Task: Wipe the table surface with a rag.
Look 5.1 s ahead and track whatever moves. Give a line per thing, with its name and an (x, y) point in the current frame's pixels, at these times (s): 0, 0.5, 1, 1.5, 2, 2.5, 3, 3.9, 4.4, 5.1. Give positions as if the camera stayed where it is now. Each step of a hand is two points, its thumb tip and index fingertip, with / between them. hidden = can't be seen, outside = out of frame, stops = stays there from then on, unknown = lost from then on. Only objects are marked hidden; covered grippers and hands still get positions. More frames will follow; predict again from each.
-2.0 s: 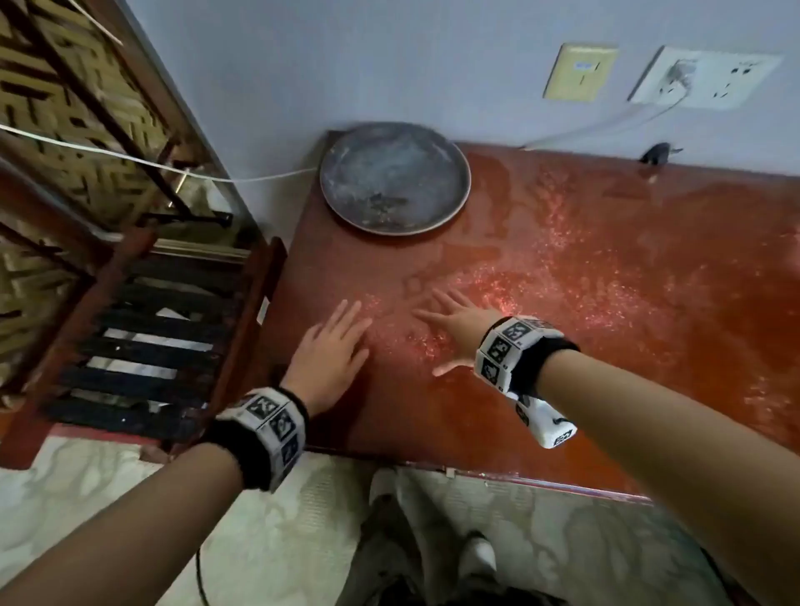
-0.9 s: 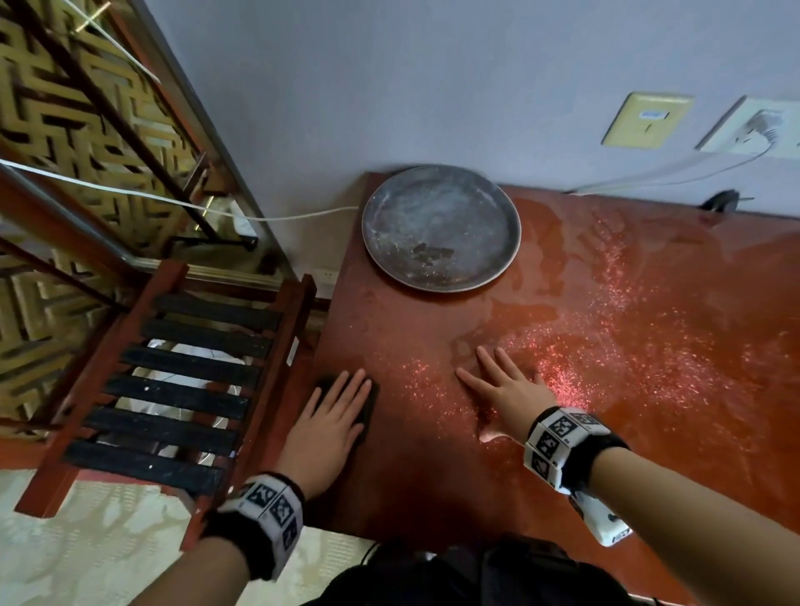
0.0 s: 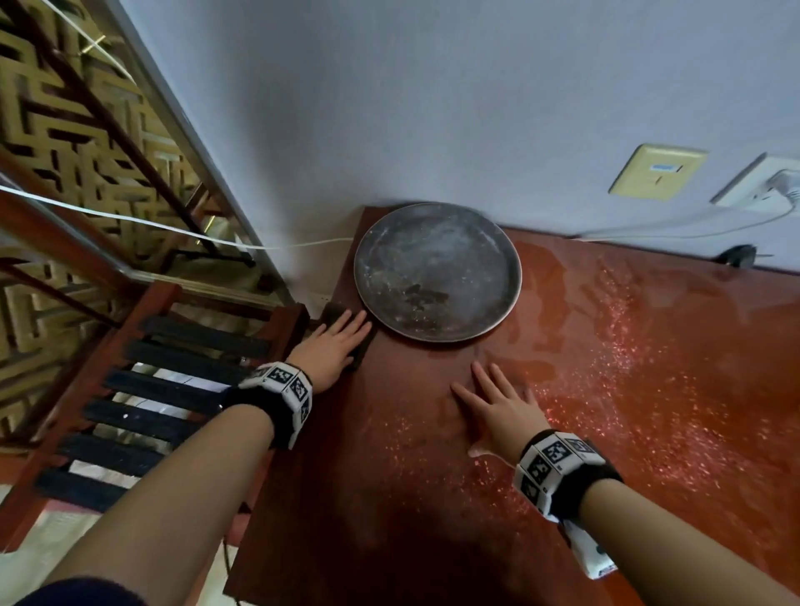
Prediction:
small dark folded rag: (346, 332) (352, 347) (372, 351) (382, 358) (381, 375) (373, 415) (371, 473) (357, 563) (376, 561) (390, 469)
left hand: (349, 352)/(370, 315) (352, 367)/(356, 325) (375, 368)/(386, 329) (383, 377)/(394, 337) (382, 391)/(396, 351) (376, 437)/(392, 393) (369, 494)/(390, 451) (337, 605)/(380, 559) outside/(402, 566) (388, 495)/(415, 452)
right hand: (468, 453)/(453, 378) (467, 451)/(453, 376) (466, 452)/(453, 376) (467, 453)/(454, 378) (465, 454)/(453, 377) (453, 505)/(444, 416) (452, 538)/(440, 444) stops

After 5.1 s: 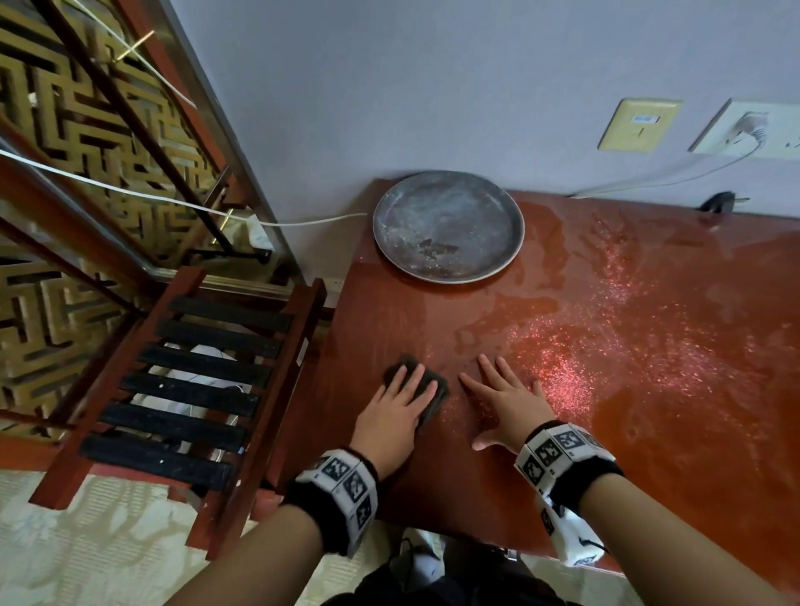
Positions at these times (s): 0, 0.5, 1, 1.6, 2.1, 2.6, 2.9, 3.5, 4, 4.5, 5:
small dark folded rag: (416, 387) (424, 334) (441, 311) (453, 326) (456, 322) (456, 320) (461, 314) (472, 324) (480, 312) (471, 314) (463, 302)
left hand: (415, 409)/(437, 372) (421, 348)/(440, 316) (436, 321)/(455, 294) (447, 340)/(469, 312) (451, 331)/(472, 304) (453, 329)/(473, 303) (460, 326)/(480, 299) (438, 356)/(436, 306) (435, 361)/(436, 305) (436, 358)/(438, 304) (435, 356)/(418, 298)
right hand: (474, 445)/(460, 368) (496, 392)/(488, 318) (496, 391)/(489, 319) (496, 391)/(490, 320) (494, 390)/(491, 320) (495, 391)/(491, 320) (495, 391)/(491, 320) (472, 329)/(468, 303) (487, 317)/(472, 290) (491, 321)/(467, 292) (471, 305)/(459, 276)

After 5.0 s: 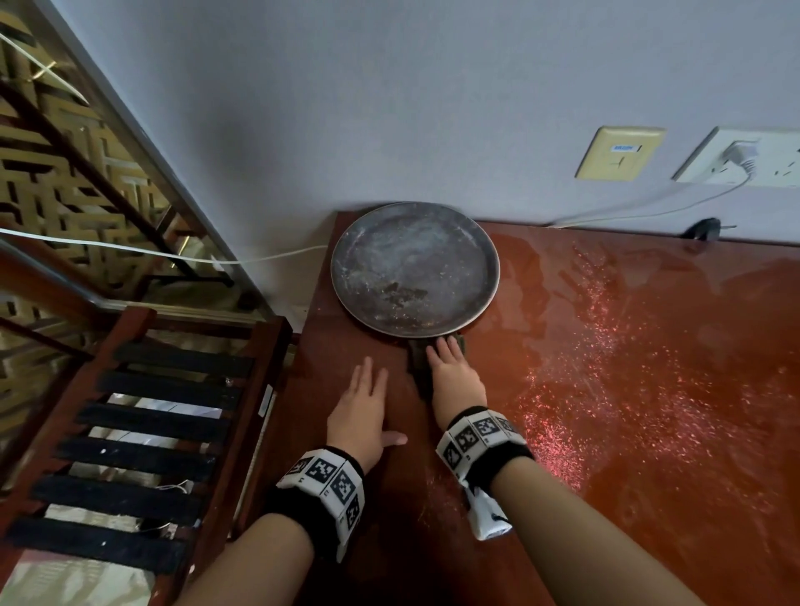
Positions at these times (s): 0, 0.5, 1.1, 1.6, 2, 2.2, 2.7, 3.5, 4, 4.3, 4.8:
small dark folded rag: (435, 362) (384, 368) (447, 359) (442, 393) (431, 437) (460, 410) (446, 447) (446, 502) (424, 562) (455, 589) (515, 576)
left hand: (405, 428)/(384, 357) (390, 431)/(362, 355) (390, 430)/(364, 357) (386, 503)/(394, 406) (382, 531)/(390, 428) (380, 539)/(387, 439) (381, 541)/(385, 448) (382, 559)/(384, 467) (383, 588)/(386, 482) stops
right hand: (444, 366)/(429, 331) (396, 372)/(381, 341) (465, 362)/(439, 335) (462, 400)/(438, 368) (445, 445)/(416, 411) (475, 421)/(451, 388) (453, 465)/(433, 429) (456, 517)/(429, 476) outside/(413, 575) outside outside/(505, 577)

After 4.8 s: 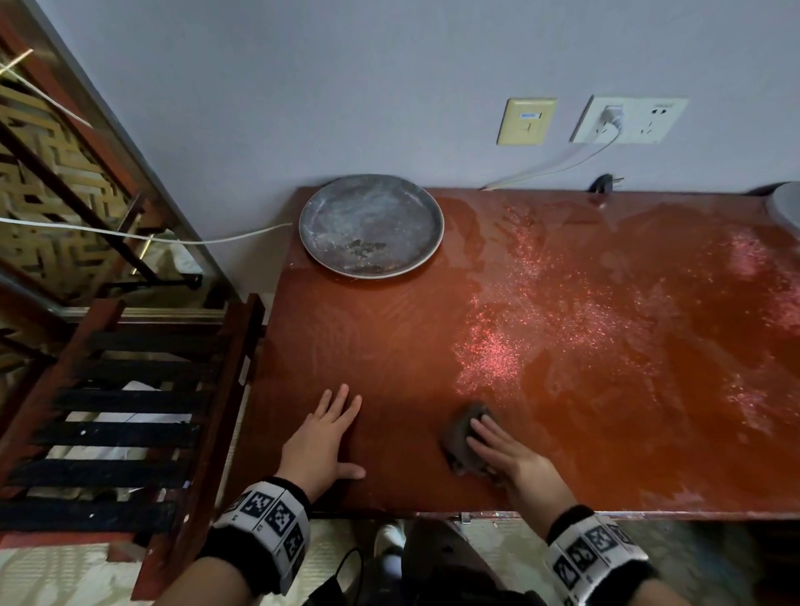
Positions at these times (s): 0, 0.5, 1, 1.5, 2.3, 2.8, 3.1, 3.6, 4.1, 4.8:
small dark folded rag: (470, 440) (484, 410) (471, 384) (465, 359) (470, 301) (469, 276) (465, 274) (462, 250) (451, 199) (452, 198)
left hand: (367, 467)/(359, 386) (368, 466)/(359, 385) (376, 445)/(372, 370) (414, 391)/(407, 329) (437, 347)/(426, 289) (456, 316)/(437, 263) (468, 304)/(438, 253) (477, 292)/(447, 245) (479, 288)/(448, 239) (478, 284)/(451, 235)
right hand: (502, 470)/(462, 441) (498, 434)/(475, 397) (485, 403)/(455, 367) (470, 392)/(452, 353) (481, 308)/(458, 283) (474, 283)/(462, 257) (465, 285)/(452, 260) (465, 259)/(451, 239) (456, 206)/(443, 191) (458, 203)/(445, 191)

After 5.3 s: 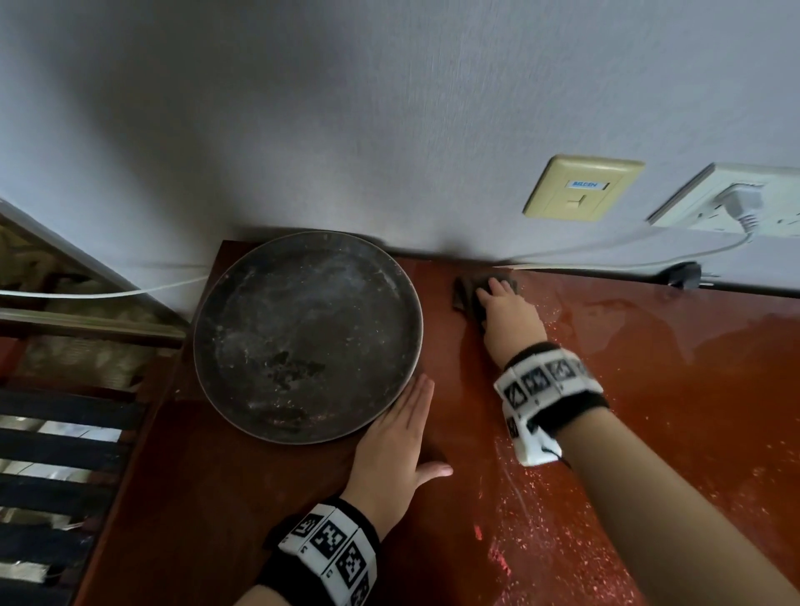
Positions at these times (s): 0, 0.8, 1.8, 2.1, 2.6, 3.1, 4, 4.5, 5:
small dark folded rag: (482, 300) (501, 308) (498, 530) (498, 594) outside outside outside outside outside
left hand: (459, 518)/(424, 419) (458, 452)/(440, 371) (426, 596)/(430, 488) outside/(419, 524) outside/(423, 577) outside outside outside outside/(418, 604)
right hand: (495, 315)/(480, 288) (506, 327)/(495, 291) (505, 548)/(492, 485) outside/(488, 569) outside outside outside outside outside

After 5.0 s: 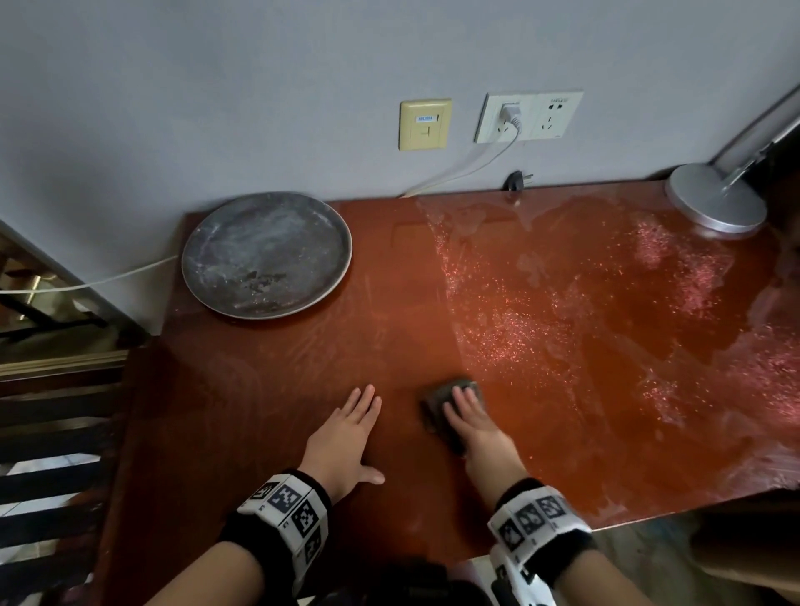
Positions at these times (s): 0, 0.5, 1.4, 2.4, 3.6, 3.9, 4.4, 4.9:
small dark folded rag: (452, 412) (449, 394) (462, 343) (444, 257) (426, 234) (428, 236) (380, 323) (312, 371)
left hand: (388, 468)/(381, 385) (383, 455)/(387, 379) (393, 382)/(401, 332) (419, 300)/(403, 250) (418, 292)/(403, 248) (397, 308)/(398, 273) (313, 319)/(319, 294) (259, 347)/(229, 307)
right hand: (473, 438)/(444, 387) (474, 416)/(442, 373) (469, 358)/(458, 325) (443, 268)/(438, 244) (430, 246)/(419, 224) (433, 245)/(421, 226) (395, 332)/(366, 308) (329, 394)/(306, 403)

